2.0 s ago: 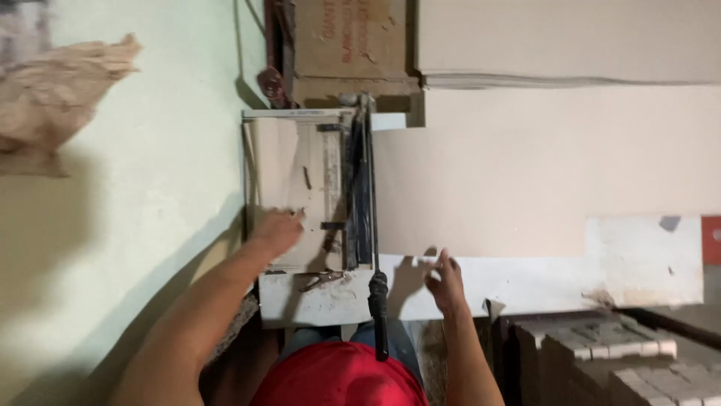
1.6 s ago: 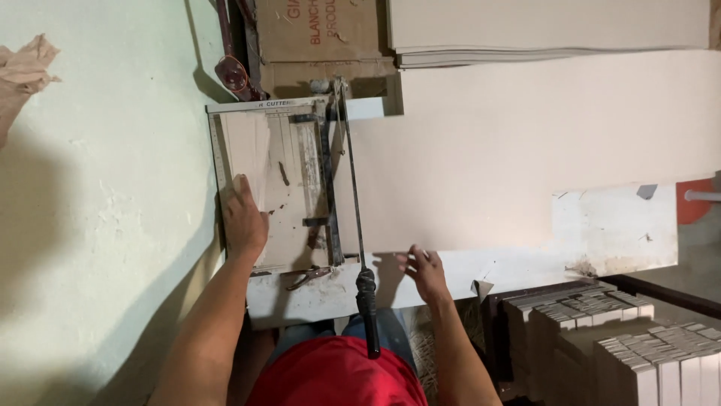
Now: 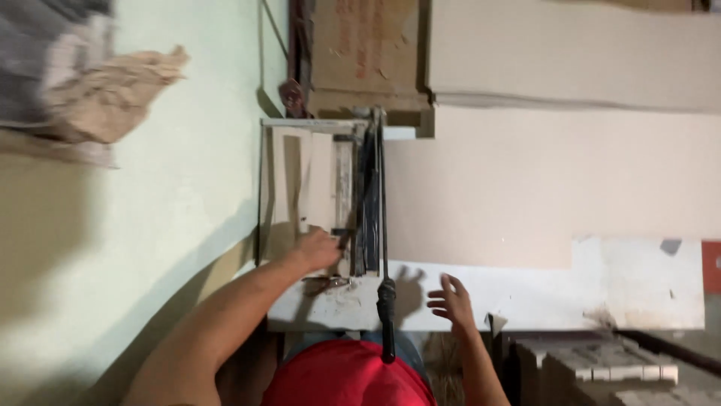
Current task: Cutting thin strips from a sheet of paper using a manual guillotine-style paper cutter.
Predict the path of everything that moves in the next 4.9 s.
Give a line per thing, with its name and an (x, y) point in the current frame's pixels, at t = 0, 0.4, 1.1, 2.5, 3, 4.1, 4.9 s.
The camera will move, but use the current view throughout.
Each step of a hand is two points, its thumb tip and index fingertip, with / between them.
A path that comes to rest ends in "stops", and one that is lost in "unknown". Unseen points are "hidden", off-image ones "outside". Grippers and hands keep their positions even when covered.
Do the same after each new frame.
beige paper sheet: (479, 203) (480, 204) (570, 215) (475, 229) (461, 197) (463, 192) (452, 196)
left hand: (328, 256)/(326, 259) (303, 228)/(278, 190) (303, 240)/(273, 211) (352, 249)/(353, 228) (372, 231)/(369, 194) (370, 250)/(352, 263) (365, 239)/(370, 200)
right hand: (444, 275)/(441, 276) (525, 254)/(528, 256) (666, 155)/(657, 137) (436, 275)/(439, 281) (426, 253)/(426, 255) (406, 273)/(404, 268) (424, 253)/(421, 261)

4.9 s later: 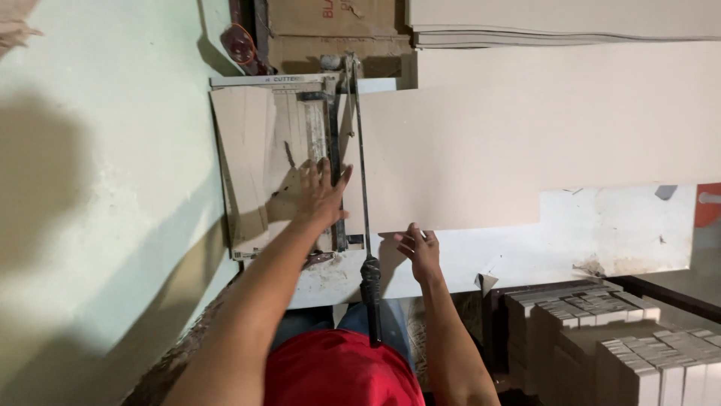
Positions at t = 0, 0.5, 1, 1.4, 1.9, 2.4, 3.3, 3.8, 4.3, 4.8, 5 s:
beige paper sheet: (442, 158) (451, 156) (451, 156) (451, 156) (436, 168) (440, 155) (440, 155) (445, 168) (442, 183) (429, 170) (434, 163)
cutter blade arm with black handle: (365, 205) (362, 188) (364, 206) stops
thin beige paper strip: hidden (350, 161) (349, 171) (261, 159) hidden hidden hidden hidden hidden hidden hidden
thin beige paper strip: hidden hidden hidden hidden hidden hidden (339, 176) (254, 163) hidden hidden hidden
left hand: (346, 213)/(348, 168) (342, 215)/(346, 161) (357, 225)/(351, 241) (280, 210)/(277, 183) (273, 170)/(250, 132) (345, 206)/(345, 156) (335, 217)/(345, 211) (281, 208)/(278, 201) (311, 219)/(318, 205) (352, 215)/(344, 174) (349, 216)/(345, 169)
right hand: (413, 222)/(409, 230) (359, 287)/(376, 253) (382, 281)/(386, 253) (428, 233)/(437, 236) (424, 236)/(424, 238) (388, 235)/(395, 236) (390, 195)/(380, 191) (373, 219)/(361, 218) (431, 238)/(433, 247) (410, 228)/(405, 240) (369, 264)/(385, 240)

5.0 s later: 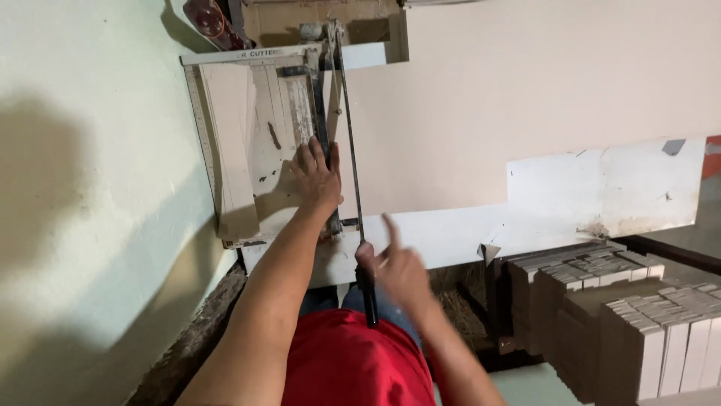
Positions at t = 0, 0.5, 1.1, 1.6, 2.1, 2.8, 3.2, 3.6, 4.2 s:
beige paper sheet: (421, 138) (421, 138) (421, 138) (419, 156) (417, 138) (417, 138) (417, 138) (421, 140) (405, 143)
cutter blade arm with black handle: (355, 180) (351, 154) (354, 185) (354, 185) (354, 185) (353, 155) (356, 192) stops
thin beige paper strip: hidden (339, 137) (326, 162) (239, 146) hidden hidden hidden hidden hidden
thin beige paper strip: hidden hidden hidden hidden hidden (341, 143) (333, 155) (236, 145) hidden
left hand: (341, 199)/(333, 150) (340, 197)/(334, 144) (339, 215)/(334, 225) (278, 203)/(288, 185) (336, 196)/(329, 150) (333, 194)/(330, 147) (341, 194)/(347, 198) (255, 205)/(252, 213) (345, 198)/(335, 149)
right hand: (364, 248)/(379, 222) (356, 263)/(367, 232) (390, 235)/(386, 233) (413, 216)/(413, 224) (374, 221)/(382, 220) (360, 259)/(367, 227) (380, 255)/(382, 240) (419, 205)/(417, 209) (397, 207)/(393, 215)

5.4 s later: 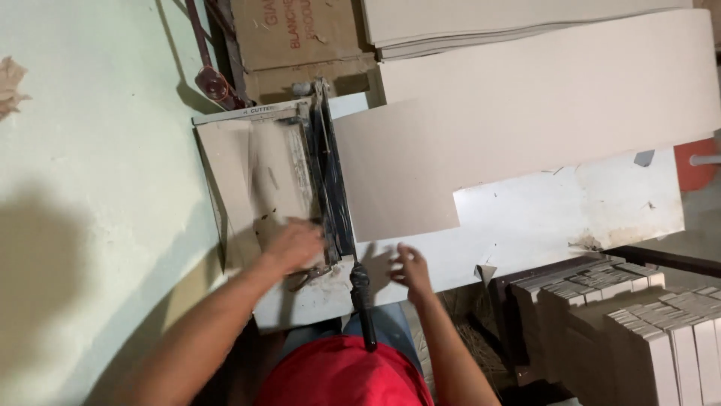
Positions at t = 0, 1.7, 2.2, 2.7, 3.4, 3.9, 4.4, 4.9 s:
beige paper sheet: (397, 170) (397, 170) (384, 198) (369, 176) (375, 171) (375, 171) (360, 180) (364, 178)
cutter blade arm with black handle: (349, 220) (349, 220) (349, 220) (349, 220) (341, 190) (346, 221) stops
thin beige paper strip: hidden (327, 185) (236, 190) hidden hidden hidden hidden hidden
thin beige paper strip: hidden hidden hidden hidden (330, 178) (295, 186) hidden hidden
left hand: (320, 245)/(315, 249) (342, 237)/(335, 241) (254, 253)/(253, 262) (327, 224)/(321, 188) (333, 229)/(322, 177) (321, 251)/(321, 253) (297, 234)/(307, 208) (332, 229)/(323, 178)
right hand: (396, 243)/(399, 249) (369, 268)/(367, 269) (402, 254)/(402, 260) (385, 232)/(381, 239) (356, 290)/(361, 258) (387, 242)/(399, 243) (379, 237)/(377, 245) (346, 276)/(366, 247)

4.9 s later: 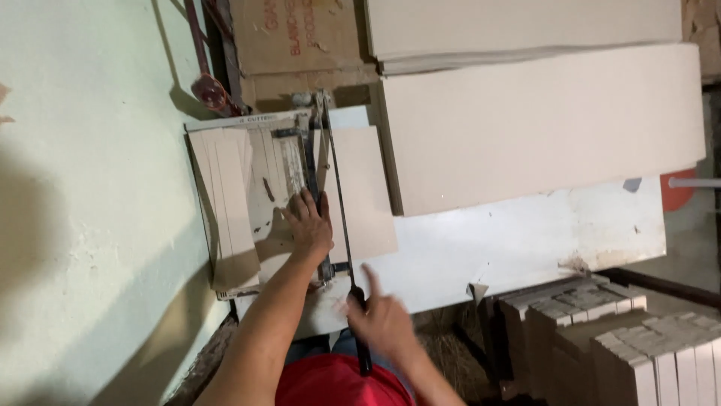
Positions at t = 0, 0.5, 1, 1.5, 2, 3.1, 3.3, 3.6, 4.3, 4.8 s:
beige paper sheet: (358, 194) (358, 194) (358, 194) (366, 188) (348, 196) (359, 192) (358, 191) (358, 186) (348, 216) (338, 197)
cutter blade arm with black handle: (346, 237) (340, 207) (344, 240) stops
thin beige paper strip: hidden (331, 196) (329, 206) (234, 199) hidden hidden hidden hidden hidden hidden
thin beige paper strip: hidden hidden hidden hidden hidden (333, 196) (333, 196) (333, 194) (259, 213) (238, 201)
left hand: (328, 246)/(322, 194) (333, 248)/(323, 194) (345, 257)/(341, 262) (254, 263)/(261, 264) (298, 253)/(303, 232) (347, 238)/(343, 222) (323, 225)/(335, 229) (332, 229)/(339, 229) (266, 281)/(268, 284) (259, 258)/(258, 264)
right hand: (343, 301)/(364, 269) (346, 302)/(357, 276) (364, 280)/(367, 273) (393, 236)/(399, 221) (379, 234)/(379, 226) (350, 300)/(358, 283) (372, 243)/(373, 244) (359, 242)/(391, 217) (368, 248)/(368, 242) (359, 227)/(359, 224)

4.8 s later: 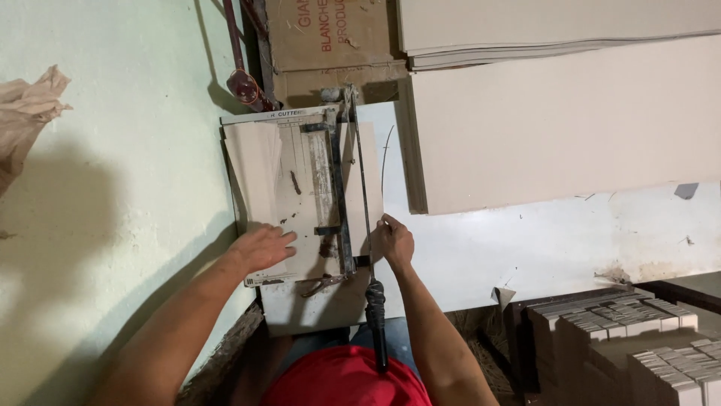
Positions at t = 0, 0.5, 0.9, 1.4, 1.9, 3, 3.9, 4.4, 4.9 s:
beige paper sheet: (362, 189) (363, 186) (371, 185) (371, 185) (375, 189) (381, 190) (354, 188) stops
cutter blade arm with black handle: (367, 231) (367, 231) (367, 220) (368, 216) (368, 233) (368, 233) (368, 233) (363, 209) (347, 238)
thin beige paper strip: hidden hidden hidden (357, 184) (285, 199) hidden hidden hidden hidden
left hand: (282, 246)/(281, 252) (355, 229)/(348, 183) (353, 233)/(348, 180) (357, 227)/(359, 187) (318, 265)/(317, 266) (305, 253)/(308, 251) (353, 233)/(349, 188) (345, 243)/(343, 185) (336, 213)/(332, 196)
right hand: (382, 220)/(381, 217) (384, 224)/(382, 218) (347, 309)/(384, 265) (359, 304)/(380, 274) (378, 231)/(395, 224) (396, 226)/(400, 221) (370, 220)/(362, 206) (355, 317)/(379, 276) (349, 325)/(376, 278)

